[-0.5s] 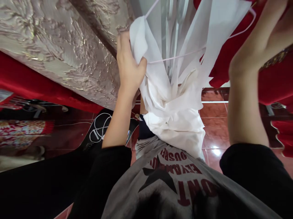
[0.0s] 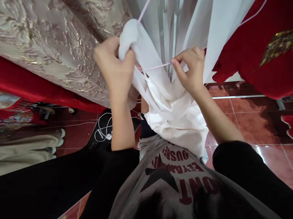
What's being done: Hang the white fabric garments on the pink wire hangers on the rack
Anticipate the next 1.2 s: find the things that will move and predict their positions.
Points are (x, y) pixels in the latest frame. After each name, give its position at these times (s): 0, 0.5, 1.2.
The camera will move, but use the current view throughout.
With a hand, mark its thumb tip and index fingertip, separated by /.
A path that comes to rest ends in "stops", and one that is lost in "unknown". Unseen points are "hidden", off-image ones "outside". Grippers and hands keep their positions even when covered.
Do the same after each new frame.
white fabric garment: (175, 108) (177, 107) (180, 105)
pink wire hanger: (192, 33) (190, 37) (176, 34)
right hand: (172, 59)/(174, 66) (172, 61)/(174, 68) (202, 54)/(231, 24)

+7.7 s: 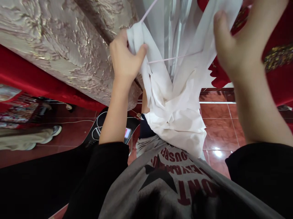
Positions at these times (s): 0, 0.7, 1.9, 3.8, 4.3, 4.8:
pink wire hanger: (192, 30) (192, 36) (192, 39) (178, 39) (180, 38) (185, 39)
right hand: (214, 24)/outside (170, 64)/(169, 67) (173, 66)/(170, 70) (202, 56)/(208, 63) (272, 10)/outside (203, 46)/(190, 54)

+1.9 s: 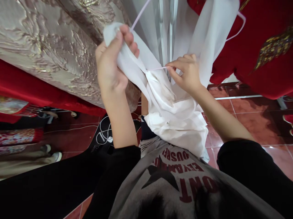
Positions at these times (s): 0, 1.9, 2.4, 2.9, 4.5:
pink wire hanger: (183, 38) (169, 39) (171, 38) (176, 38) (185, 33)
left hand: (122, 30)/(127, 31) (144, 62)/(148, 65) (144, 60)/(148, 65) (146, 62)/(150, 64) (134, 43)/(132, 56)
right hand: (168, 67)/(165, 70) (195, 54)/(202, 60) outside (193, 44)/(183, 52) (214, 45)/(223, 30)

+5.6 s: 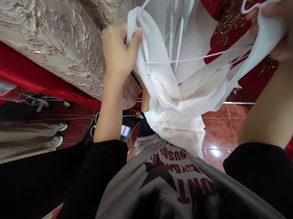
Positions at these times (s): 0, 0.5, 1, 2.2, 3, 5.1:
white fabric garment: (176, 109) (176, 109) (174, 109) (176, 110) (182, 109) (180, 110)
pink wire hanger: (195, 29) (193, 28) (190, 28) (183, 35) (180, 36) (182, 37)

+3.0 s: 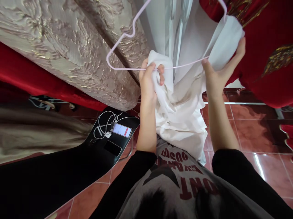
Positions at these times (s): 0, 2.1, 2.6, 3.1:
pink wire hanger: (176, 38) (178, 39) (187, 37) (189, 37)
right hand: (204, 61)/(241, 37) (272, 38)/(266, 23) unknown

